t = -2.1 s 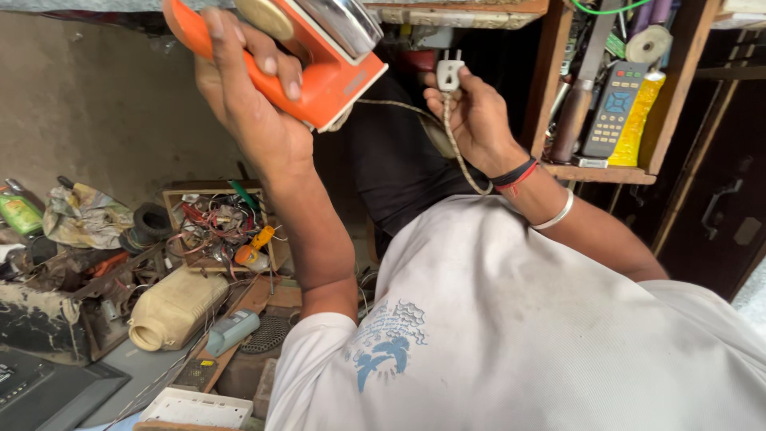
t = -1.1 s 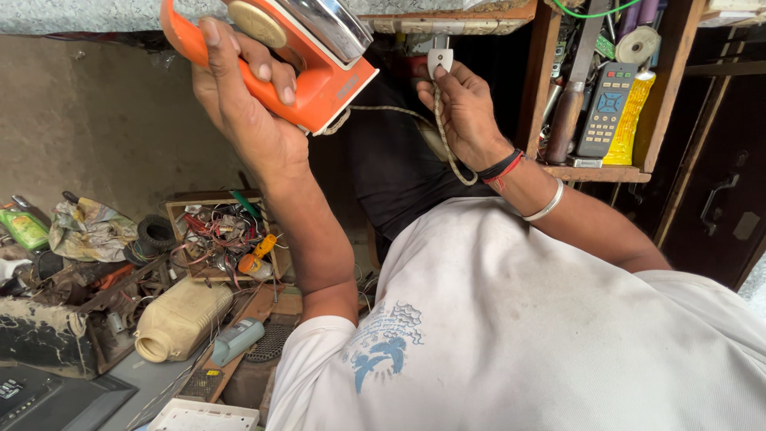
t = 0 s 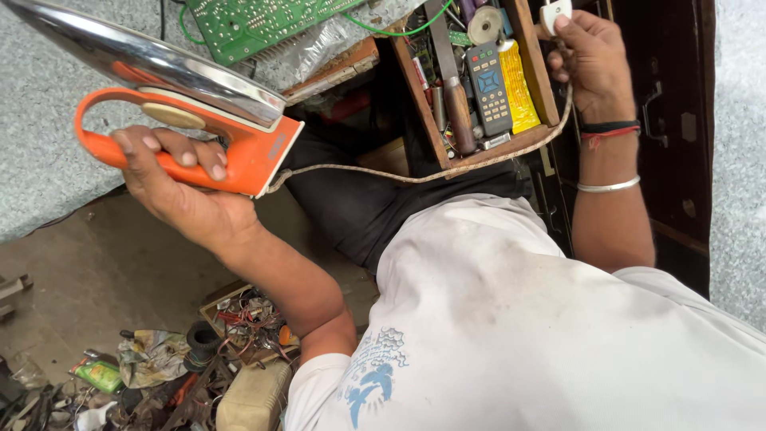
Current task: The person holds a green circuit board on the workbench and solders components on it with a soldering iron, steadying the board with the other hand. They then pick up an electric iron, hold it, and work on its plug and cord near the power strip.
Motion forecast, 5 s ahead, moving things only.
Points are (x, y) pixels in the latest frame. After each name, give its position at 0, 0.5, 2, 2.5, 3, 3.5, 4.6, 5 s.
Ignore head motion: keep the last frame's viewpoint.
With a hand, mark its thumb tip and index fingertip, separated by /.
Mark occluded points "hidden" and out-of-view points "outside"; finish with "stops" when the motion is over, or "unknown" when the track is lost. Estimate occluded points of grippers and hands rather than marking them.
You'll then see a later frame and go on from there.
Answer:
orange electric iron: (186, 114) (181, 123) (227, 132) (298, 114) (283, 114) (259, 126) (258, 128) (216, 150)
white plug with braided cord: (555, 16) (547, 0) outside outside outside outside (386, 92) (335, 96)
left hand: (116, 148)/(154, 154) (112, 157)/(149, 162) (160, 163)/(196, 174) (271, 135)/(299, 125) (257, 134)/(276, 115) (214, 165)/(239, 169) (216, 144)/(253, 144) (178, 163)/(227, 166)
right hand: (565, 14)/(554, 22) outside/(540, 7) outside (409, 166)/(345, 71) (405, 165)/(343, 88) outside (396, 107)/(375, 90) (339, 103)/(313, 92)

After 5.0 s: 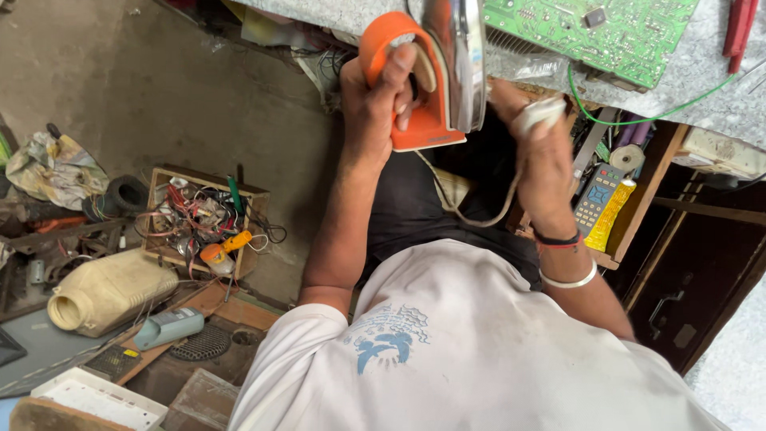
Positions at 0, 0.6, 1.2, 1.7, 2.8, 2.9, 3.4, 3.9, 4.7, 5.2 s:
orange electric iron: (429, 69) (414, 57) (410, 76) (399, 72) (397, 68) (397, 68) (395, 68) (392, 67) (401, 66) (393, 61)
white plug with braided cord: (540, 115) (586, 107) (481, 137) (507, 129) (508, 122) (508, 122) (508, 122) (507, 120) (509, 114) (511, 114)
left hand: (403, 51)/(413, 87) (385, 28)/(401, 47) (366, 38)/(378, 58) (351, 41)/(368, 69) (349, 41)/(367, 66) (349, 40)/(366, 65) (347, 40)/(364, 67) (343, 38)/(360, 62) (355, 30)/(369, 49) (352, 28)/(367, 55)
right hand: (539, 122)/(510, 98) (592, 113)/(561, 104) (485, 140)/(468, 141) (504, 130)/(489, 131) (507, 124)/(491, 123) (507, 124)/(490, 124) (507, 123)/(492, 122) (506, 120)/(492, 119) (508, 113)/(498, 113) (511, 114)/(505, 115)

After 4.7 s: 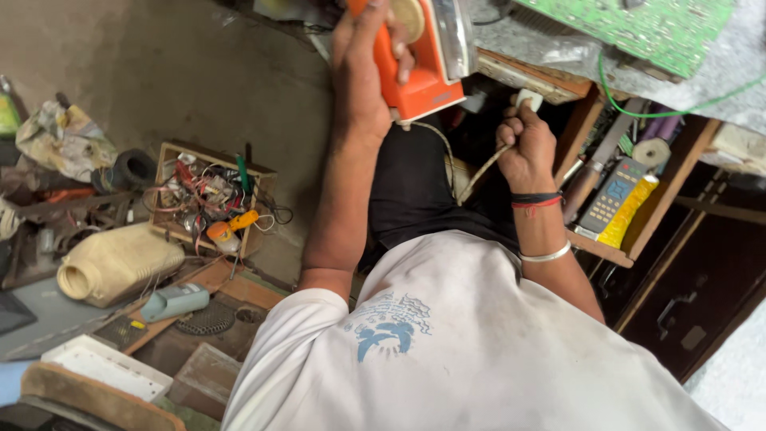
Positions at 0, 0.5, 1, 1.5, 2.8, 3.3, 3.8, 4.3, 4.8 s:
orange electric iron: (419, 42) (411, 36) (427, 35) (424, 34) (441, 22) (442, 18) (446, 17) (447, 17) (448, 27)
white plug with braided cord: (528, 101) (530, 101) (528, 102) (526, 101) (525, 102) (524, 101) (525, 100) (523, 101) (711, 131)
left hand: (372, 1)/(386, 23) outside/(384, 29) outside/(400, 29) outside/(399, 27) outside/(411, 20) outside/(410, 16) outside/(414, 19) outside/(414, 15) (406, 8)/(403, 46)
right hand: (527, 99)/(516, 99) (529, 100)/(523, 101) (527, 102)/(520, 104) (527, 101)/(518, 105) (526, 103)/(515, 102) (525, 103)/(515, 103) (526, 101)/(516, 104) (525, 101)/(516, 104) (680, 144)/(676, 129)

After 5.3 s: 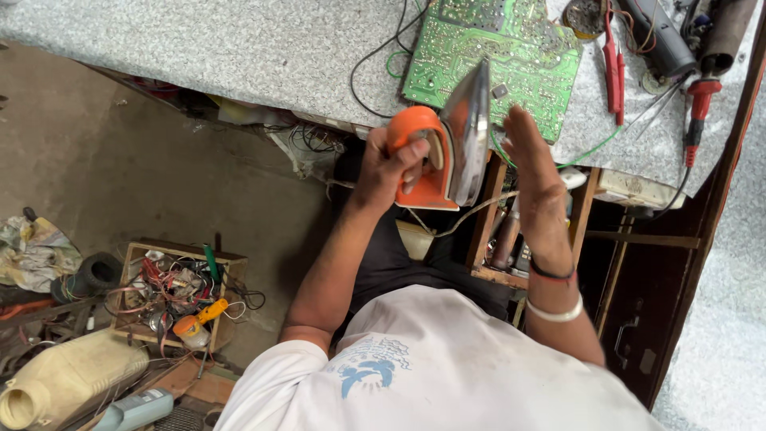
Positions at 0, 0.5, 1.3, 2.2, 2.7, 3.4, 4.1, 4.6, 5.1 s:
orange electric iron: (440, 150) (433, 148) (468, 185) (410, 159) (374, 147) (337, 150) (329, 145) (368, 137) (370, 128)
white plug with braided cord: (572, 178) (572, 178) (572, 178) (596, 167) (562, 174) (416, 170) (414, 156) hidden hidden
left hand: (420, 145)/(422, 159) (412, 149)/(418, 163) (445, 177)/(443, 193) (381, 157)/(376, 158) (337, 135)/(338, 162) (296, 143)/(303, 171) (291, 141)/(297, 167) (335, 126)/(337, 151) (341, 116)/(340, 142)
right hand: (569, 192)/(537, 117) (522, 196)/(462, 134) (570, 177)/(534, 68) (569, 174)/(559, 150) (552, 179)/(577, 175) (418, 174)/(412, 181) (415, 157)/(410, 161) (460, 190)/(445, 182) (509, 177)/(503, 185)

